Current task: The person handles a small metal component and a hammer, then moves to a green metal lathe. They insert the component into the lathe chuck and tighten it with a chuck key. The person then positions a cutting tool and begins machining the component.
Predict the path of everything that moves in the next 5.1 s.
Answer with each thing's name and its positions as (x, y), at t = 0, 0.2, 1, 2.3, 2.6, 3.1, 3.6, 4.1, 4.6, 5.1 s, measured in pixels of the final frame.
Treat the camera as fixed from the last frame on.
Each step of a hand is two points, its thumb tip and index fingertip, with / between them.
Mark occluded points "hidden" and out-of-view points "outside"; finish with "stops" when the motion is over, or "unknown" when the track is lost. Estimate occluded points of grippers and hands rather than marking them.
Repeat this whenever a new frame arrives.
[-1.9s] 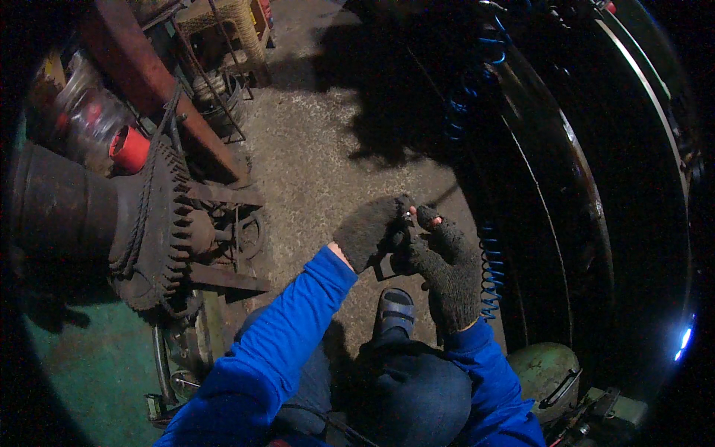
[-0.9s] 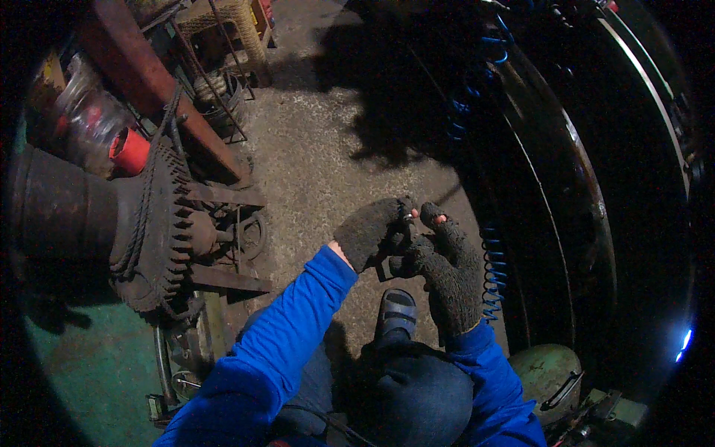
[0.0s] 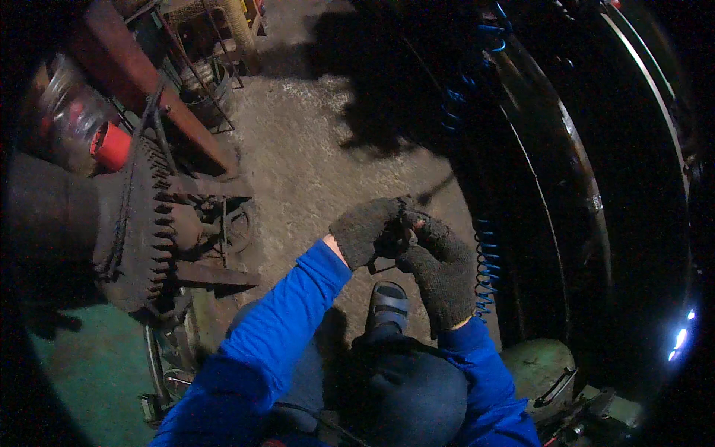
small silver metal component: (411, 235) (417, 237) (415, 230) (411, 223) (415, 229) (404, 206) outside hidden hidden hidden
left hand: (410, 236)/(419, 219) (405, 230)/(413, 215) (406, 242)/(419, 213) (391, 191)/(400, 188) (407, 217)/(420, 204) (407, 211)/(405, 161) outside outside outside unknown
right hand: (406, 244)/(406, 218) (409, 247)/(412, 219) (410, 245)/(421, 209) (398, 266)/(407, 211) (405, 251)/(415, 208) (401, 228)/(404, 179) unknown

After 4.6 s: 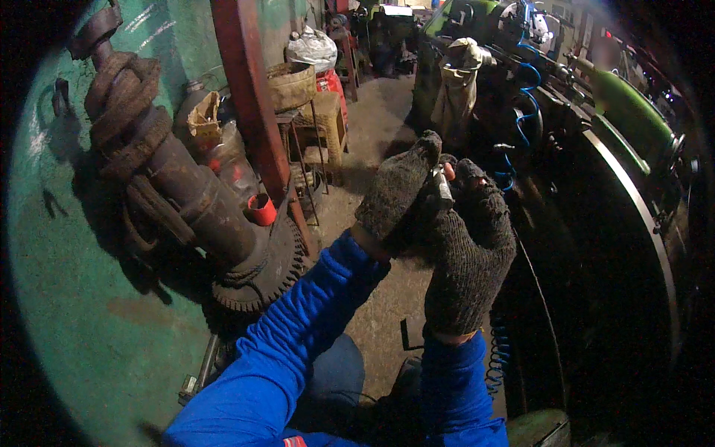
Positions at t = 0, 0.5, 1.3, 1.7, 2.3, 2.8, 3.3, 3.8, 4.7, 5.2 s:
small silver metal component: (444, 188) (443, 188) (444, 194) (450, 189) (448, 191) (458, 196) (450, 192) (439, 196) (431, 190) (428, 192)
left hand: (438, 177)/(437, 145) (445, 167)/(446, 161) (428, 186)/(439, 143) (441, 148)/(457, 165) (435, 148)/(450, 161) (442, 171)/(455, 156) (431, 183)/(449, 167) (437, 198)/(443, 167) (416, 169)/(432, 160) (415, 169)/(432, 163)
right hand: (439, 204)/(462, 163) (441, 204)/(463, 165) (434, 215)/(457, 173) (442, 213)/(461, 177) (439, 212)/(454, 182) (448, 206)/(467, 181) (441, 209)/(460, 193) (428, 212)/(447, 195) (425, 209)/(441, 183) (419, 210)/(435, 188)

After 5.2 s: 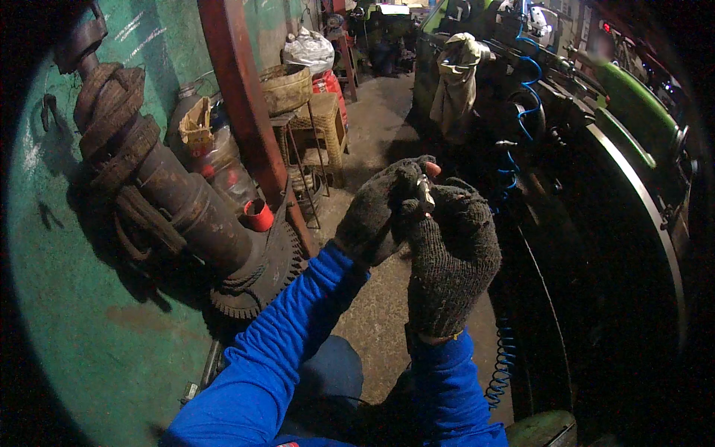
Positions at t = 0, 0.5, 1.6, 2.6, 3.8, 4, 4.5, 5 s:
small silver metal component: (426, 194) (425, 193) (446, 195) (430, 191) (427, 194) stops
left hand: (411, 170)/(430, 163) (408, 172)/(429, 166) (410, 168)/(435, 161) (427, 214)/(435, 167) (429, 212)/(432, 171) (427, 206)/(433, 172) (425, 212)/(431, 169) (418, 193)/(428, 173)
right hand: (415, 215)/(432, 191) (414, 212)/(434, 191) (440, 212)/(462, 198) (416, 223)/(462, 182) (413, 223)/(460, 184) (412, 224)/(457, 185) (411, 226)/(450, 182) (414, 224)/(451, 181)

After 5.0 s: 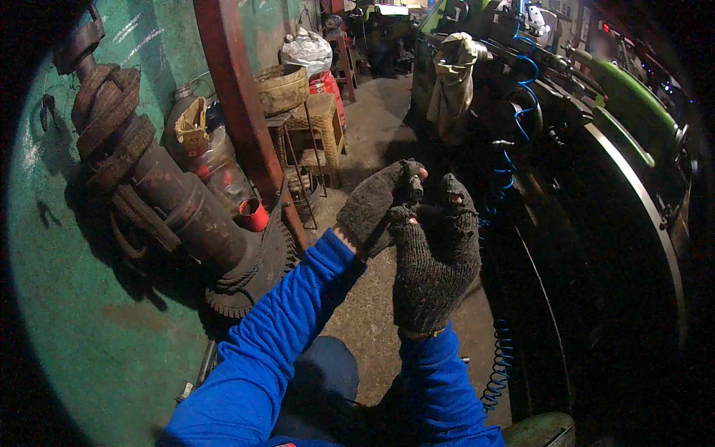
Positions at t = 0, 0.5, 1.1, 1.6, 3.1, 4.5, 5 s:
small silver metal component: (416, 189) (414, 192) (421, 193) (430, 198) (427, 330) stops
ball-peen hammer: (465, 360) (465, 360) hidden hidden (452, 365) (444, 342) (443, 339)
left hand: (410, 192)/(421, 172) (407, 163)/(419, 173) (411, 192)/(422, 176) (418, 234)/(426, 206) (419, 334)/(418, 330) (420, 339)/(417, 336) (424, 337)/(422, 329)
right hand: (404, 223)/(442, 180) (406, 215)/(445, 178) (414, 212)/(443, 182) (419, 213)/(428, 206) (451, 357)/(458, 355) (441, 344)/(447, 342) (440, 341)/(448, 341)

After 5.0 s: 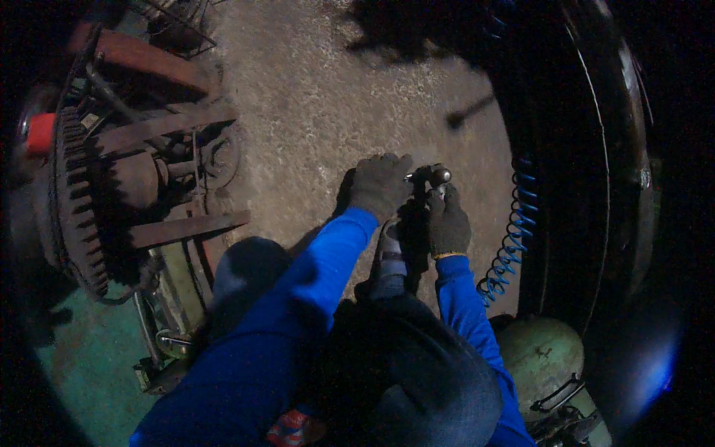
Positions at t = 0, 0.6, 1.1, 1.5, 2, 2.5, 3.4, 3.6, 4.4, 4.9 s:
small silver metal component: (409, 175) (421, 167) hidden hidden hidden hidden (416, 169) (416, 168) (415, 168) hidden
ball-peen hammer: (438, 175) (452, 177) (442, 170) (437, 171) (437, 170) (433, 174) (450, 168) (447, 166) stops
right hand: (435, 194)/(448, 188) (446, 196)/(459, 184) (437, 191)/(450, 176) (432, 191)/(448, 175) (433, 193)/(448, 173) (431, 190)/(445, 170) (443, 187)/(459, 170) (440, 186)/(455, 171) (440, 184)/(455, 166) (439, 182)/(455, 161)

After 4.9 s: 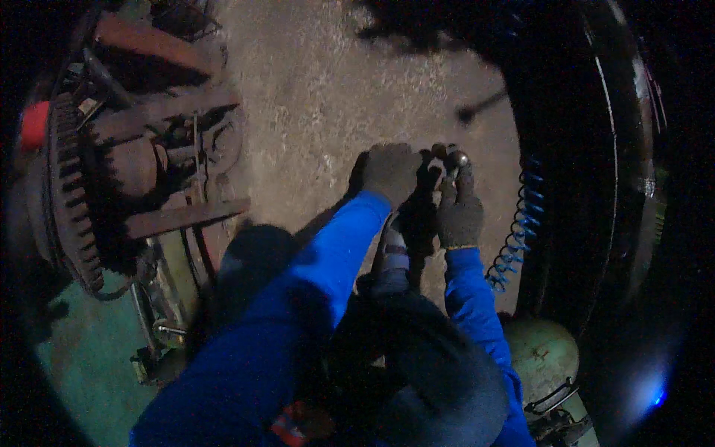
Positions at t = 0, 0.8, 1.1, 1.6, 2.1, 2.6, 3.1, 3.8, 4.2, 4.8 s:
ball-peen hammer: (454, 158) (442, 159) (450, 161) (447, 167) (461, 181) (476, 208) (473, 303) stops
left hand: (412, 170)/(409, 165) (410, 174)/(408, 165) (409, 170)/(409, 165) (412, 174)/(411, 165) (413, 174)/(407, 165) (414, 162)/(405, 159) outside unknown
right hand: (446, 176)/(462, 155) (436, 181)/(453, 164) (443, 185)/(460, 165) (441, 188)/(458, 167) (450, 201)/(468, 184) (462, 206)/(484, 191) unknown

